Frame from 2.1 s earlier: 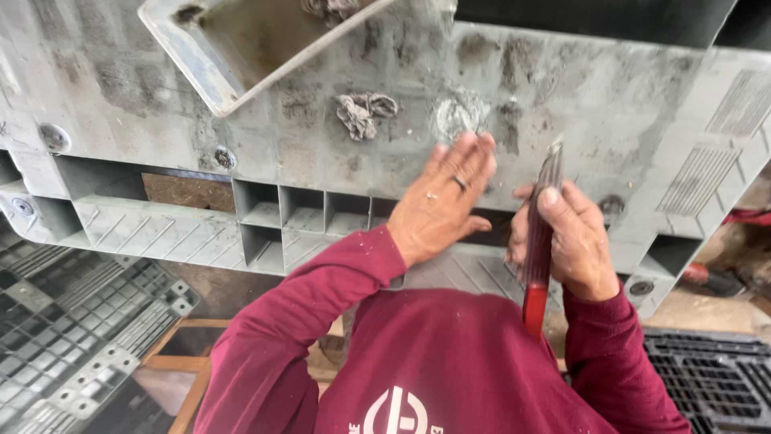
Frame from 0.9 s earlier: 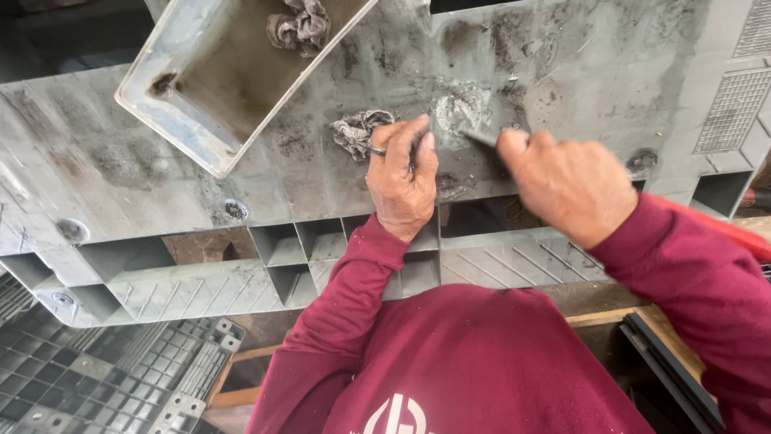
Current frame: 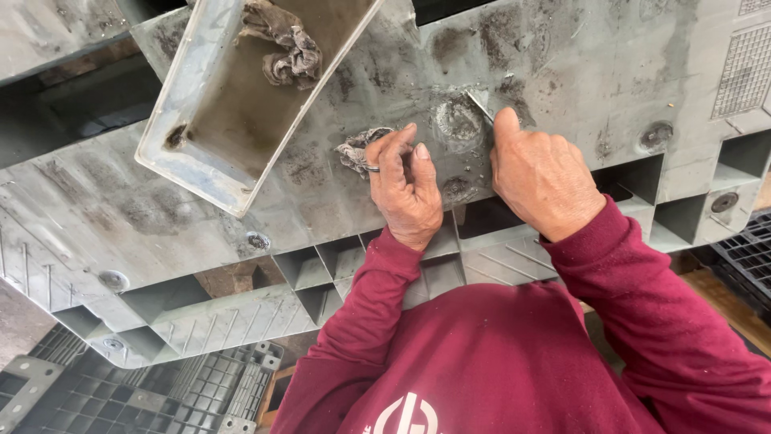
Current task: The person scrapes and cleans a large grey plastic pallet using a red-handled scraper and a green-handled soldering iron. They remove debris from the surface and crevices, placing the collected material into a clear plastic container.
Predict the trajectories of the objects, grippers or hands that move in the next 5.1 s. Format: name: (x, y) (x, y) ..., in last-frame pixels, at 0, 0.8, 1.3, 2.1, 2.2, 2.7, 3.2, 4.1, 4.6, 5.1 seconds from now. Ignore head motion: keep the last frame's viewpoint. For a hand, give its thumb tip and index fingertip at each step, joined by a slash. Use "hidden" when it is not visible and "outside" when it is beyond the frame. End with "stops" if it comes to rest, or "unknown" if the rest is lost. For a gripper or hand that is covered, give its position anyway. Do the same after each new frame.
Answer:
red-handled knife (scraper): (485, 112) (519, 272) (512, 271) (528, 232) (532, 229) (519, 236) (525, 210) (542, 185) (534, 157) (535, 152)
left hand: (422, 149)/(413, 128) (549, 254)/(540, 216) (530, 265)/(500, 232) (522, 245)/(517, 215) (526, 245)/(522, 213) (523, 237)/(518, 208) (522, 218)/(514, 193) (526, 180)/(502, 161) (532, 173)/(508, 151) (525, 161)/(498, 143)
right hand: (501, 146)/(516, 140) (496, 228)/(491, 198) (517, 289)/(513, 297) (548, 292)/(545, 243) (545, 290)/(545, 241) (540, 283)/(527, 232) (563, 258)/(536, 209) (576, 211)/(548, 173) (584, 199)/(542, 159) (583, 193)/(542, 152)

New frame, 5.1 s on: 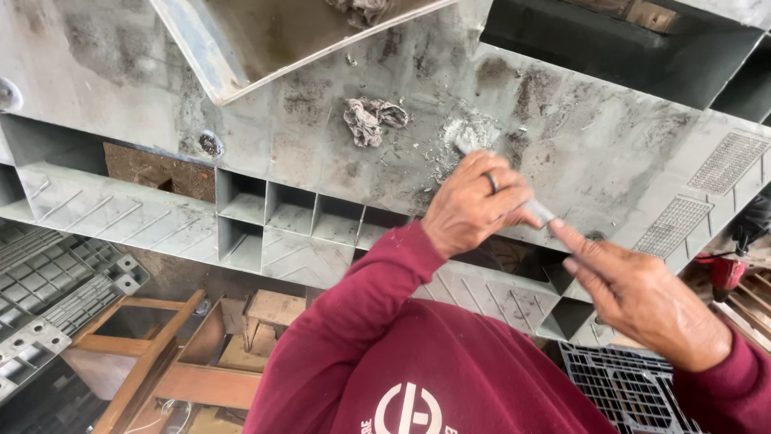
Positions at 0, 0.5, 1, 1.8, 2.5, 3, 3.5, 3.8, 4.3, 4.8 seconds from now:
red-handled knife (scraper): (541, 213) (526, 219) (540, 210) (595, 206) (632, 199) stops
green-handled soldering iron: hidden hidden hidden hidden outside outside (664, 370) (516, 286) (496, 261) (493, 255)
left hand: (538, 217)/(529, 188) (530, 234)/(517, 204) (537, 214)/(520, 186) (516, 289)/(510, 196) (740, 327)/outside (732, 286)/outside (464, 213)/(473, 150) (437, 157)/(455, 115) (440, 154)/(455, 128) (444, 151)/(457, 125)
right hand: (563, 269)/(550, 217) (551, 273)/(540, 223) (561, 253)/(543, 210) (563, 261)/(599, 234) outside (741, 228)/(763, 236) (596, 373)/(638, 351) (500, 348)/(533, 307) (478, 323)/(502, 277) (469, 315)/(502, 273)

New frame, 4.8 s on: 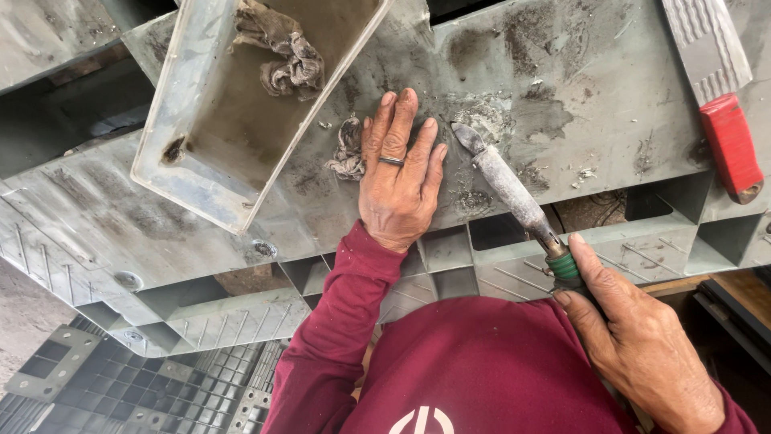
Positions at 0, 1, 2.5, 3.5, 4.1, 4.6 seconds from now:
green-handled soldering iron: (542, 231) (568, 210) (581, 242) (595, 222) (584, 187) (579, 205)
left hand: (440, 149)/(434, 120) (442, 146)/(447, 118) (443, 142)/(439, 111) (443, 140)/(436, 109) (434, 139)/(427, 104) (433, 138)/(427, 104)
right hand: (560, 299)/(578, 235) (590, 293)/(612, 225) (627, 303)/(630, 226) (635, 283)/(642, 210) (636, 250)/(636, 180) (630, 264)/(625, 189)

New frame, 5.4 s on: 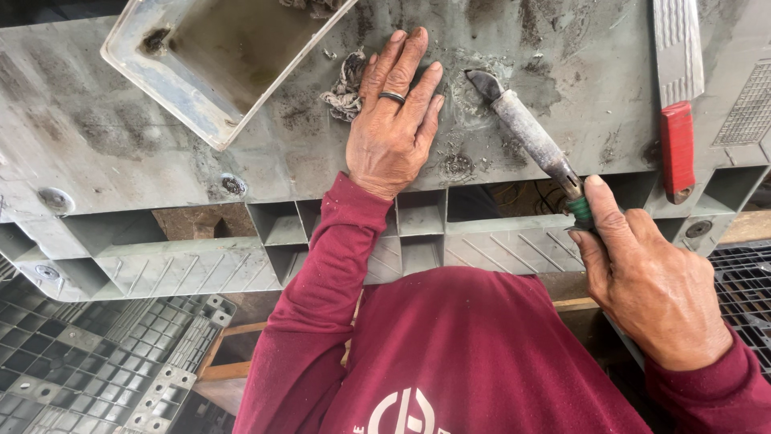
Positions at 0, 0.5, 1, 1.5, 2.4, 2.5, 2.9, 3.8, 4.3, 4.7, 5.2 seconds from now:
green-handled soldering iron: (557, 166) (542, 177) (543, 185) (545, 172) (541, 190) (543, 189) (555, 187) (552, 204) (581, 171) (583, 177) (572, 194)
right hand: (578, 239)/(596, 176) (562, 245)/(577, 181) (570, 253)/(580, 187) (565, 248)/(582, 188) (562, 255)/(574, 196) (564, 254)/(578, 193) (580, 255)/(591, 191) (583, 269)/(588, 203) (606, 244)/(623, 179) (609, 245)/(623, 181) (601, 254)/(610, 190)

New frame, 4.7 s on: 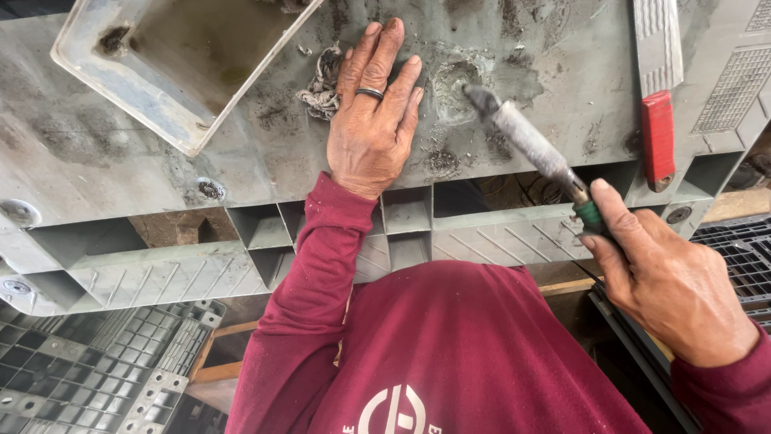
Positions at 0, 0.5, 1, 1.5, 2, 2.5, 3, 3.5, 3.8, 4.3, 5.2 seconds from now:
green-handled soldering iron: (561, 175) (552, 193) (555, 157) (550, 144) (572, 151) (592, 154) (602, 150) (533, 176) (504, 172) (497, 156) (507, 149)
left hand: (416, 93)/(418, 58) (414, 92)/(416, 58) (413, 93)/(414, 59) (411, 90)/(412, 56) (420, 95)/(422, 57) (501, 171)/(465, 81) (518, 188)/(472, 108) (388, 137)/(378, 121) (369, 132)/(360, 115) stops
right hand: (590, 242)/(601, 178) (582, 251)/(588, 189) (581, 227)/(594, 165) (579, 216)/(586, 149) (592, 223)/(612, 161) (589, 223)/(619, 170) (608, 222)/(632, 166) (567, 240)/(574, 180) (535, 237)/(537, 179) (522, 221)/(529, 164) (528, 226)/(542, 164)

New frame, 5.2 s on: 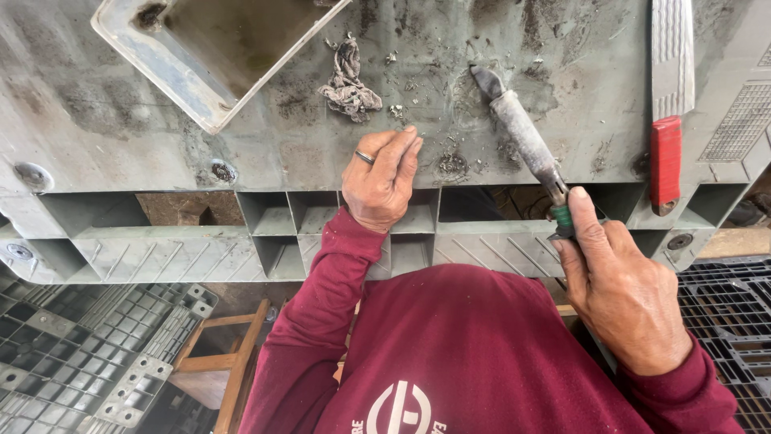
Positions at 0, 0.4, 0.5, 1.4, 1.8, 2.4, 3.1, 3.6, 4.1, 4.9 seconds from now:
green-handled soldering iron: (546, 172) (525, 201) (530, 194) (583, 199) (577, 194) (573, 189) (514, 195) (531, 175) (527, 174) (593, 184)
small crumpled grey rag: (348, 84) (348, 84) (348, 84) (462, 84) (460, 86) (434, 143) (386, 156) (391, 155) (389, 151) (451, 103)
left hand: (417, 144)/(412, 130) (426, 154)/(417, 134) (418, 146)/(408, 125) (494, 110)/(499, 87) (490, 101)/(503, 88) (450, 150)/(456, 141) (404, 156)/(394, 141) (409, 155)/(399, 139) (409, 152)/(398, 136) (486, 119)/(485, 92)
right hand: (559, 249)/(579, 191) (538, 266)/(554, 208) (537, 260)/(558, 205) (567, 264)/(601, 222) (565, 259)/(598, 217) (574, 265)/(603, 217) (536, 261)/(545, 205) (548, 249)/(563, 192) (545, 251)/(558, 194) (579, 245)/(621, 205)

